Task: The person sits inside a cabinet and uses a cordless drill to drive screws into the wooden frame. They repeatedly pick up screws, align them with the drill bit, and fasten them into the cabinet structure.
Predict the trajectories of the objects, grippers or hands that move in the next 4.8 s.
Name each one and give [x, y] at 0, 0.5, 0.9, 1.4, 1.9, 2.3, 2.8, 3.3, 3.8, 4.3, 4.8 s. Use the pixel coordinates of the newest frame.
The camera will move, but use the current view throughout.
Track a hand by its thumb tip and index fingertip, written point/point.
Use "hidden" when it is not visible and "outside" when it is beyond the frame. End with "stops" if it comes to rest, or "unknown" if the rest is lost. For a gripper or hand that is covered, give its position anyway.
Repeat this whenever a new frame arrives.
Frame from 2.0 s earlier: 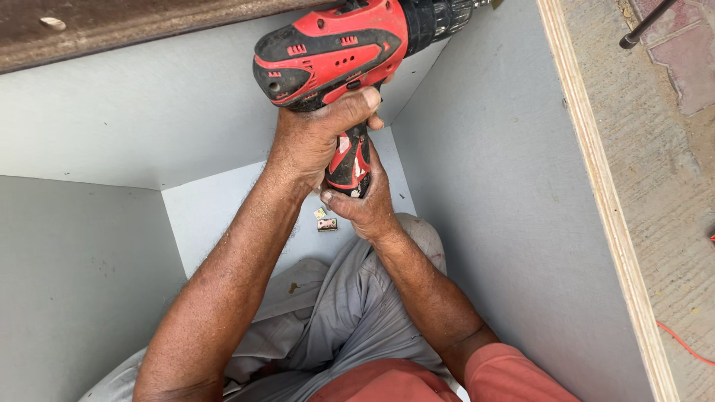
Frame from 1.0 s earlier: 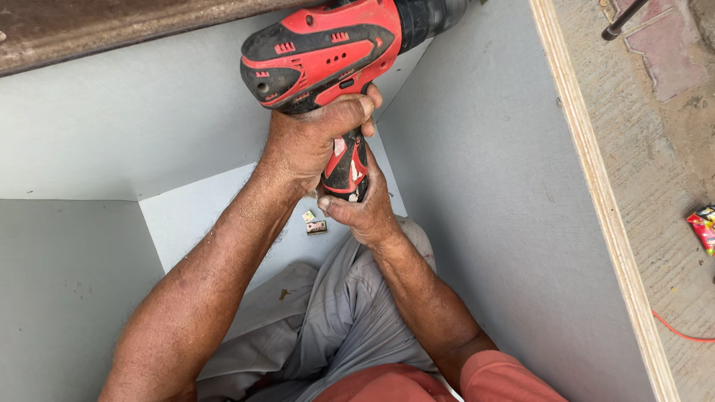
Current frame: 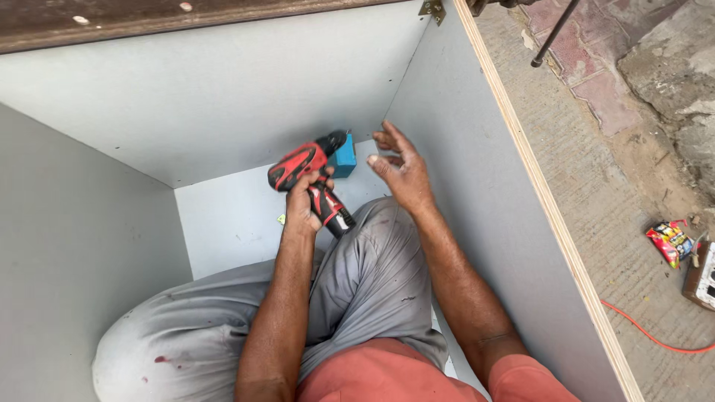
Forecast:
red and black cordless drill: [304, 165] [286, 203] [288, 201] [295, 208] [316, 232] [324, 233] [328, 238] [325, 255] [300, 261] [301, 268] [310, 269]
left hand: [317, 168]/[321, 158] [297, 189]/[300, 188] [306, 196]/[304, 192] [321, 223]/[319, 216] [336, 258]/[327, 245] [341, 260]/[324, 237] [343, 266]/[328, 242] [342, 282]/[336, 276] [323, 281]/[318, 278] [324, 288]/[321, 290] [332, 289]/[322, 283]
right hand: [368, 160]/[386, 122] [340, 209]/[336, 183] [335, 207]/[329, 191] [342, 200]/[339, 190] [349, 233]/[345, 220] [353, 240]/[349, 227] [355, 258]/[351, 245] [356, 265]/[353, 252] [333, 253]/[329, 239] [329, 228]/[309, 224] [331, 231]/[314, 225]

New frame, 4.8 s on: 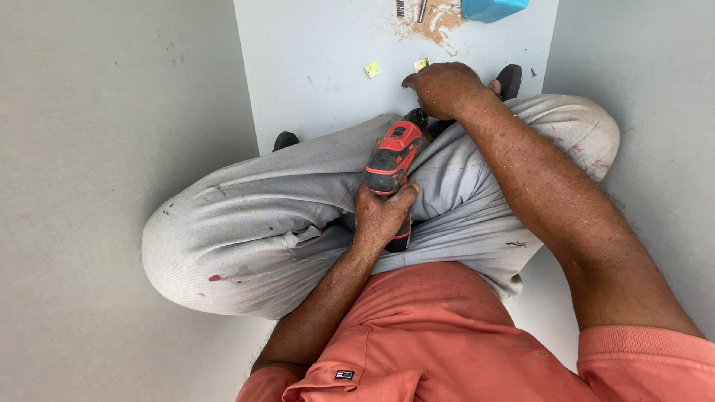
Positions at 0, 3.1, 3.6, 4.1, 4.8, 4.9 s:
red and black cordless drill: [394, 154] [408, 152] [386, 146] [391, 157] [328, 208] [308, 228]
silver screw: hidden hidden [440, 48] [468, 45] [432, 43] [420, 39]
left hand: [415, 188]/[404, 174] [425, 191]/[398, 154] [412, 182]/[401, 162] [412, 194]/[411, 181] [372, 254]/[377, 212] [359, 270]/[354, 212]
right hand: [430, 99]/[408, 83] outside [460, 26]/[455, 27] [482, 45]/[470, 43] [450, 65]/[415, 81] [444, 80]/[394, 82]

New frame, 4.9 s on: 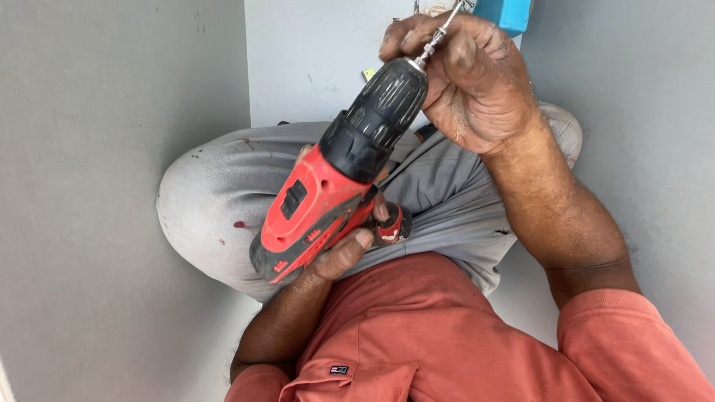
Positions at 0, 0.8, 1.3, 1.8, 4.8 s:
red and black cordless drill: [322, 192] [349, 187] [369, 174] [319, 187] [351, 206]
silver screw: [452, 15] [446, 32] [460, 25] [404, 44] [419, 32]
left hand: [369, 234]/[367, 180] [377, 228]/[357, 157] [390, 218]/[369, 152] [365, 215]/[367, 175] [326, 182]/[366, 190]
right hand: [468, 50]/[424, 52] [369, 80]/[364, 75] [368, 89]/[364, 85] [357, 94]/[361, 78] unknown

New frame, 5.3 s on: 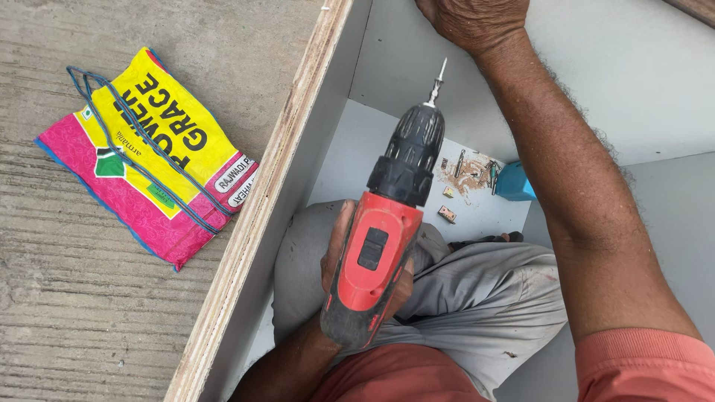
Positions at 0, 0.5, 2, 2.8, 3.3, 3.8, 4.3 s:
red and black cordless drill: [380, 232] [414, 149] [396, 61] [397, 49] stops
silver screw: [442, 69] outside hidden hidden hidden hidden hidden
left hand: [399, 243]/[376, 218] [430, 192]/[375, 133] [415, 114]/[366, 54] [415, 104]/[367, 39] stops

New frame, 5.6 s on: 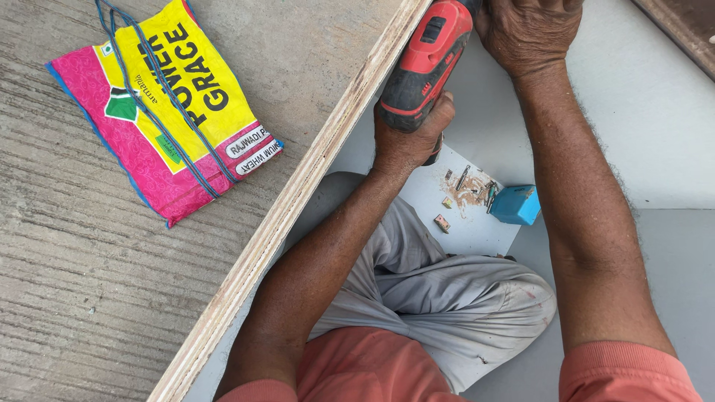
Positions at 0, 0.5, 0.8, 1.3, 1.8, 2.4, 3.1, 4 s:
red and black cordless drill: [427, 54] [421, 54] [418, 52] [412, 54] [409, 52] [405, 57] [406, 52] [416, 63]
left hand: [448, 102]/[442, 104] [442, 100]/[441, 77] [440, 98]/[438, 74] [434, 99]/[434, 75] [432, 101]/[433, 74] [434, 98]/[432, 71] [437, 92]/[435, 64] [440, 108]/[436, 103]

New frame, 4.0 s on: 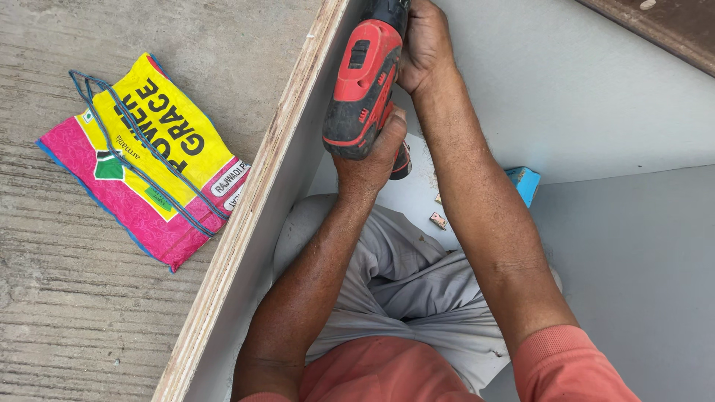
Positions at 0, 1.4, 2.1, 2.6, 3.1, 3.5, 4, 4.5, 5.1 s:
red and black cordless drill: [364, 78] [349, 65] [344, 64] [347, 63] [346, 61] [344, 60] [346, 62] [348, 61] [351, 66]
left hand: [397, 117]/[392, 113] [381, 110]/[377, 104] [375, 108]/[367, 99] [371, 110]/[366, 105] [372, 109]/[366, 98] [376, 102]/[365, 95] [375, 104]/[366, 89] [375, 105]/[368, 97] [379, 110]/[352, 75]
right hand: outside outside outside outside outside outside outside [390, 1]/[359, 9] [355, 113]/[335, 106]

